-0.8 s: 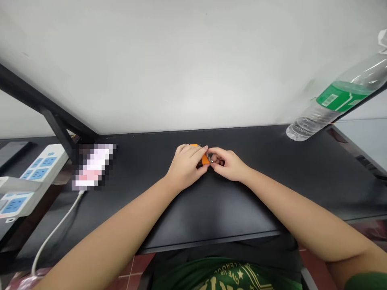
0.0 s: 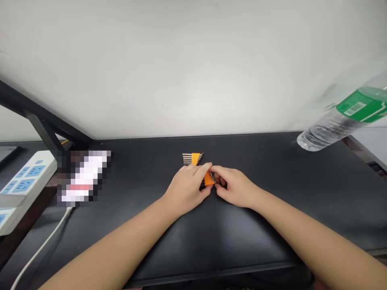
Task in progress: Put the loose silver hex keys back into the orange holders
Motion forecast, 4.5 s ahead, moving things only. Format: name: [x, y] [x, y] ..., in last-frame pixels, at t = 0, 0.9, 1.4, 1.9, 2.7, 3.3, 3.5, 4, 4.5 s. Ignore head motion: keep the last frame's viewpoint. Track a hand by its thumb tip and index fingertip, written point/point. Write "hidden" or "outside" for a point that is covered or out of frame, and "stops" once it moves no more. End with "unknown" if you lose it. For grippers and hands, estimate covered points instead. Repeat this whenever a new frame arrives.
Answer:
large silver hex key: hidden hidden [218, 176] [218, 175] [227, 171] [222, 178] stops
left hand: [207, 183]/[211, 165] [210, 180]/[212, 168] [211, 180]/[214, 164] [209, 178]/[212, 168] [208, 181]/[208, 167] [208, 179]/[208, 162] [209, 181]/[211, 165] [211, 186]/[213, 175] [210, 184]/[212, 172]
right hand: [219, 186]/[207, 174] [219, 182]/[216, 175] [223, 181]/[217, 178] [222, 180]/[213, 175] [237, 168]/[241, 172] [231, 177]/[225, 176] [223, 178]/[219, 172] [213, 185]/[213, 184] [224, 173]/[227, 178]

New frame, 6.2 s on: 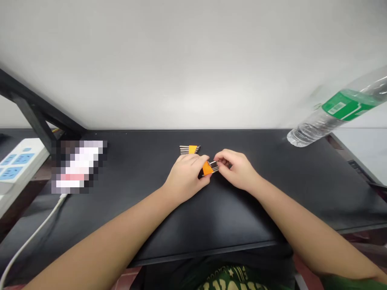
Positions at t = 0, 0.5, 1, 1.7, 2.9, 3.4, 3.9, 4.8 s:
medium-small silver hex key: hidden hidden hidden [213, 165] [214, 165] [213, 164] [219, 159] hidden
right hand: [221, 163]/[216, 163] [225, 165]/[219, 166] [221, 171]/[216, 167] [217, 171]/[214, 168] [216, 170]/[212, 168] [214, 167]/[212, 167] [230, 159]/[224, 159] [214, 167]/[211, 169]

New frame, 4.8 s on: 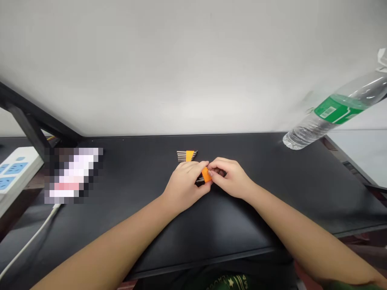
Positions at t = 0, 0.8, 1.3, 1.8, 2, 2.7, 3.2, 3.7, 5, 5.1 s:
orange hex key holder: [206, 175] [205, 174] [202, 171] [205, 174] [206, 175] [208, 178] [203, 173] [200, 167] [192, 166] [192, 166]
largest silver hex key: [214, 177] [214, 177] [214, 177] [214, 177] [214, 177] [214, 177] [214, 177] [214, 177] [208, 184] [207, 185]
small silver hex key: [209, 168] [213, 163] [217, 168] [217, 170] [217, 170] [217, 170] [217, 170] hidden hidden hidden
thinnest silver hex key: hidden hidden hidden hidden [209, 169] [212, 170] [220, 168] hidden hidden hidden
left hand: [207, 178]/[210, 165] [205, 179]/[207, 165] [204, 177]/[204, 163] [206, 180]/[208, 165] [207, 180]/[210, 165] [208, 182]/[212, 168] [205, 178]/[206, 163] [203, 172]/[202, 157] [197, 166]/[195, 166] [197, 165]/[195, 166]
right hand: [212, 173]/[209, 175] [221, 164]/[218, 162] [225, 167]/[223, 170] [223, 165]/[218, 166] [212, 173]/[208, 172] [219, 172]/[219, 176] [228, 170]/[230, 173] [225, 172]/[218, 174] [220, 185]/[219, 188] [220, 185]/[219, 188]

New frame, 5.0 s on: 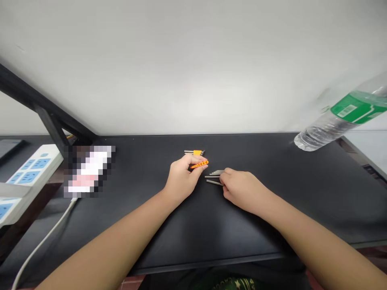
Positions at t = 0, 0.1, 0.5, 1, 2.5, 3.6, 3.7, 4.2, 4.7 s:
orange hex key holder: [200, 164] [199, 164] [201, 166] [208, 171] [203, 163] [204, 164] [205, 164] [212, 171] [208, 169]
largest silver hex key: [215, 183] [215, 183] [218, 168] [220, 169] [211, 170] [211, 171] [213, 171] hidden hidden
large silver hex key: [213, 176] [213, 176] [213, 176] [213, 176] [217, 177] [219, 168] [220, 168] [221, 174] [219, 173]
left hand: [205, 164]/[203, 164] [204, 164]/[203, 164] [205, 165]/[206, 165] [207, 170]/[210, 172] [203, 169]/[207, 157] [204, 168]/[206, 157] [204, 169]/[207, 158] [212, 176]/[213, 169] [209, 174]/[210, 165]
right hand: [228, 184]/[226, 187] [227, 184]/[227, 187] [229, 176]/[231, 178] [230, 169]/[226, 173] [225, 179]/[224, 181] [230, 169]/[228, 173] [231, 168]/[228, 173] [218, 178]/[220, 177] [221, 175]/[222, 180]

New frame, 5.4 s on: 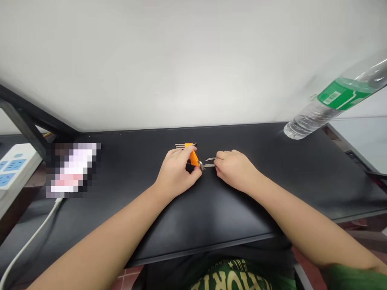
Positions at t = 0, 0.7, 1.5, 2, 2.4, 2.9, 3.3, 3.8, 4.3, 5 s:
orange hex key holder: [194, 158] [196, 160] [203, 168] [200, 166] [202, 166] [198, 161] [198, 161] [200, 163] [201, 164] [203, 169]
largest silver hex key: [201, 168] [203, 168] [209, 177] [207, 177] [207, 178] [203, 174] [202, 173] [204, 173] [204, 175] [208, 181]
large silver hex key: [201, 164] [202, 165] hidden hidden hidden [203, 171] [202, 170] [203, 171] [204, 172] [208, 178]
medium-large silver hex key: [210, 165] [208, 163] [209, 170] [205, 171] [205, 172] [201, 169] [201, 167] hidden hidden [206, 176]
medium silver hex key: hidden hidden hidden hidden hidden [213, 162] [213, 164] [210, 166] [210, 167] [208, 170]
left hand: [196, 164]/[198, 149] [197, 166]/[199, 152] [202, 172]/[205, 164] [202, 172]/[203, 164] [200, 170]/[204, 161] [198, 167]/[203, 154] [197, 166]/[203, 154] [197, 167]/[205, 156] [197, 169]/[205, 156] [200, 174]/[209, 162]
right hand: [219, 166]/[221, 170] [221, 168]/[219, 172] [203, 171]/[209, 170] [203, 170]/[206, 171] [203, 169]/[206, 170] [223, 164]/[222, 166] [223, 169]/[222, 171] [223, 172]/[222, 175] [223, 174]/[224, 175] [208, 166]/[212, 166]

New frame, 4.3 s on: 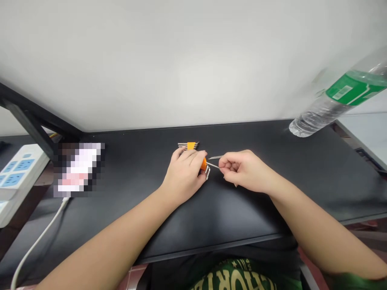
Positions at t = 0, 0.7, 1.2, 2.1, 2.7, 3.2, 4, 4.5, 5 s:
largest silver hex key: [207, 174] [211, 181] [208, 177] [207, 175] [207, 177] [208, 179] [211, 183] [210, 180] [207, 174]
large silver hex key: [207, 171] [211, 177] [207, 174] [206, 172] [207, 173] [208, 176] [210, 179] [209, 177] [207, 171]
medium silver hex key: [213, 166] [211, 169] [205, 168] [205, 167] [205, 169] hidden hidden hidden [205, 166]
medium-small silver hex key: hidden hidden [214, 158] [216, 165] [213, 167] [214, 166] [211, 170] [211, 168] [206, 163]
left hand: [200, 168]/[208, 155] [203, 173]/[211, 161] [200, 170]/[208, 158] [200, 168]/[208, 156] [201, 169]/[209, 155] [201, 170]/[210, 158] [207, 173]/[212, 164] [204, 171]/[214, 160] [200, 168]/[210, 154]
right hand: [226, 174]/[227, 175] [211, 165]/[215, 165] [224, 159]/[220, 161] [226, 172]/[226, 174] [223, 173]/[222, 173] [218, 169]/[220, 168] [210, 172]/[212, 167] [212, 167]/[218, 165] [225, 158]/[224, 162]

